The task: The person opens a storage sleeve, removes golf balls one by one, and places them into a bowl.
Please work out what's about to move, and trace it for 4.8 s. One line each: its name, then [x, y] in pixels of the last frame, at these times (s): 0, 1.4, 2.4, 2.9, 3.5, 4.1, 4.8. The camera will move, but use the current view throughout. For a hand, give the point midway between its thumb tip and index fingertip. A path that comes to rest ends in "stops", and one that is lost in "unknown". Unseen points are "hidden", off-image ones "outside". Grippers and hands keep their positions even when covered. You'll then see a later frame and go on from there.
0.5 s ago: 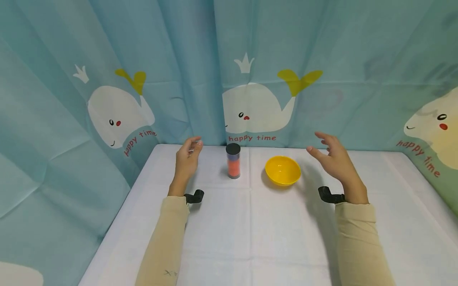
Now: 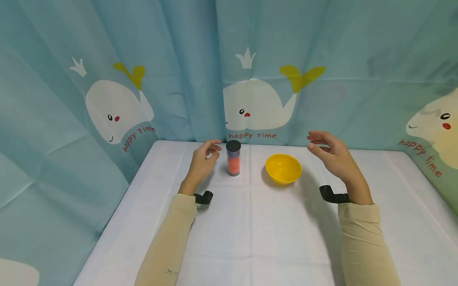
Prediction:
clear plastic storage sleeve: [233, 159] [233, 159] [239, 156] [247, 158] stops
black round cap: [233, 145] [233, 146] [243, 143] [260, 149] [267, 151] stops
blue golf ball: [233, 153] [233, 154] [241, 151] [254, 154] [260, 156] stops
orange golf ball: [233, 162] [233, 162] [238, 160] [244, 161] stops
left hand: [219, 147] [235, 165] [239, 164] [244, 165] [247, 165] stops
right hand: [308, 139] [276, 149] [276, 148] [271, 149] [266, 151] stops

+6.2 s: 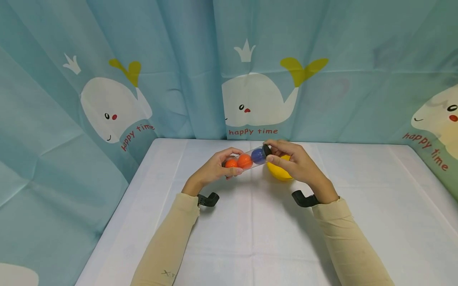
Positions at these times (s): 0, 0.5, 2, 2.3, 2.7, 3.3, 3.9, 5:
clear plastic storage sleeve: [246, 160] [244, 161] [240, 164] [239, 163] [237, 156] [226, 145] stops
black round cap: [267, 151] [265, 152] [261, 156] [264, 152] [269, 147] [255, 155] [243, 168] [245, 178]
blue golf ball: [258, 156] [256, 157] [252, 160] [250, 160] [249, 152] [236, 140] [235, 139] [237, 142]
orange golf ball: [244, 161] [243, 163] [238, 164] [236, 164] [234, 156] [224, 147] stops
orange golf ball: [231, 164] [229, 165] [223, 165] [223, 166] [221, 160] [212, 152] stops
left hand: [245, 163] [243, 165] [237, 167] [236, 166] [234, 159] [223, 150] stops
right hand: [265, 152] [264, 153] [261, 157] [265, 154] [269, 148] [255, 158] [244, 170] [245, 180]

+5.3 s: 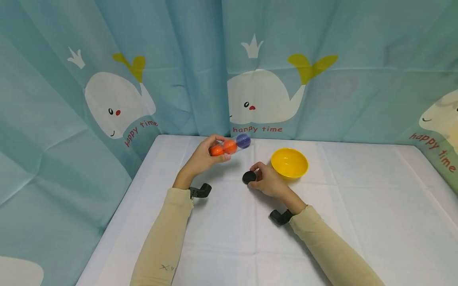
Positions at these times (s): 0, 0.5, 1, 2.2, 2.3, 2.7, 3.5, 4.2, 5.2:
clear plastic storage sleeve: [232, 145] [233, 146] [234, 146] [245, 151] [246, 151] [249, 146] [252, 145] [256, 148] [256, 148]
blue golf ball: [243, 141] [244, 142] [246, 142] [258, 150] [259, 150] [263, 145] [266, 145] [270, 150] [270, 150]
orange golf ball: [230, 146] [231, 147] [232, 147] [243, 152] [244, 152] [248, 146] [250, 145] [254, 148] [254, 148]
orange golf ball: [217, 151] [218, 151] [219, 151] [229, 153] [230, 152] [233, 147] [236, 145] [240, 147] [241, 147]
left hand: [229, 149] [230, 149] [231, 150] [241, 153] [243, 153] [247, 147] [249, 147] [254, 150] [254, 149]
right hand: [250, 179] [249, 179] [251, 164] [293, 142] [295, 143] [295, 143] [288, 149] [281, 152] [278, 154]

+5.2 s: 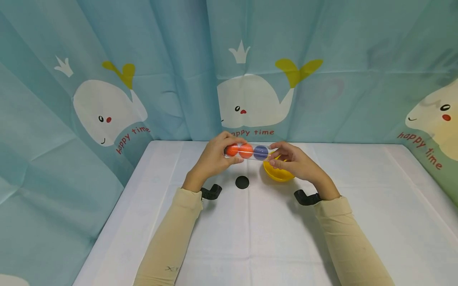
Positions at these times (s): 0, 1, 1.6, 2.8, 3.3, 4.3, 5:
blue golf ball: [260, 153] [272, 152] [272, 152] [280, 148] [283, 149] [285, 151] [283, 158]
orange golf ball: [245, 151] [258, 151] [258, 150] [256, 148] stops
orange golf ball: [232, 150] [242, 150] [243, 149] [241, 147] stops
right hand: [270, 156] [270, 155] [271, 155] [279, 150] [283, 151] [286, 152] [283, 160]

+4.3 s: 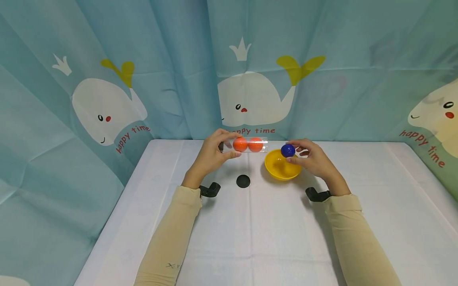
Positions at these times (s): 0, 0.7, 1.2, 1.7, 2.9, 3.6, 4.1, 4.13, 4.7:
blue golf ball: [288, 150] [285, 157] [285, 159] [279, 169] stops
orange golf ball: [255, 145] [255, 144] [255, 144] [255, 144] [259, 146] [264, 147] [275, 148] stops
orange golf ball: [240, 145] [240, 144] [240, 144] [240, 144] [244, 146] [247, 147] [260, 145] stops
right hand: [287, 151] [284, 158] [284, 160] [285, 159] [277, 151] [269, 152] stops

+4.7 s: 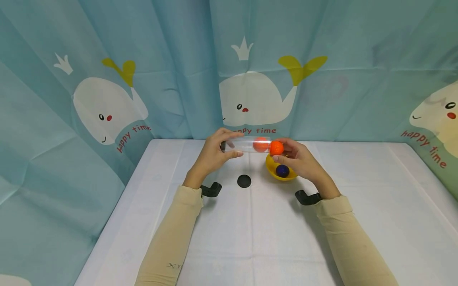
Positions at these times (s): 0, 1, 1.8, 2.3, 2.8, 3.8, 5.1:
orange golf ball: [277, 148] [282, 147] [287, 149] [289, 150] [289, 155] [277, 164] [277, 164]
right hand: [273, 151] [279, 150] [285, 150] [287, 152] [287, 156] [289, 155] [275, 151]

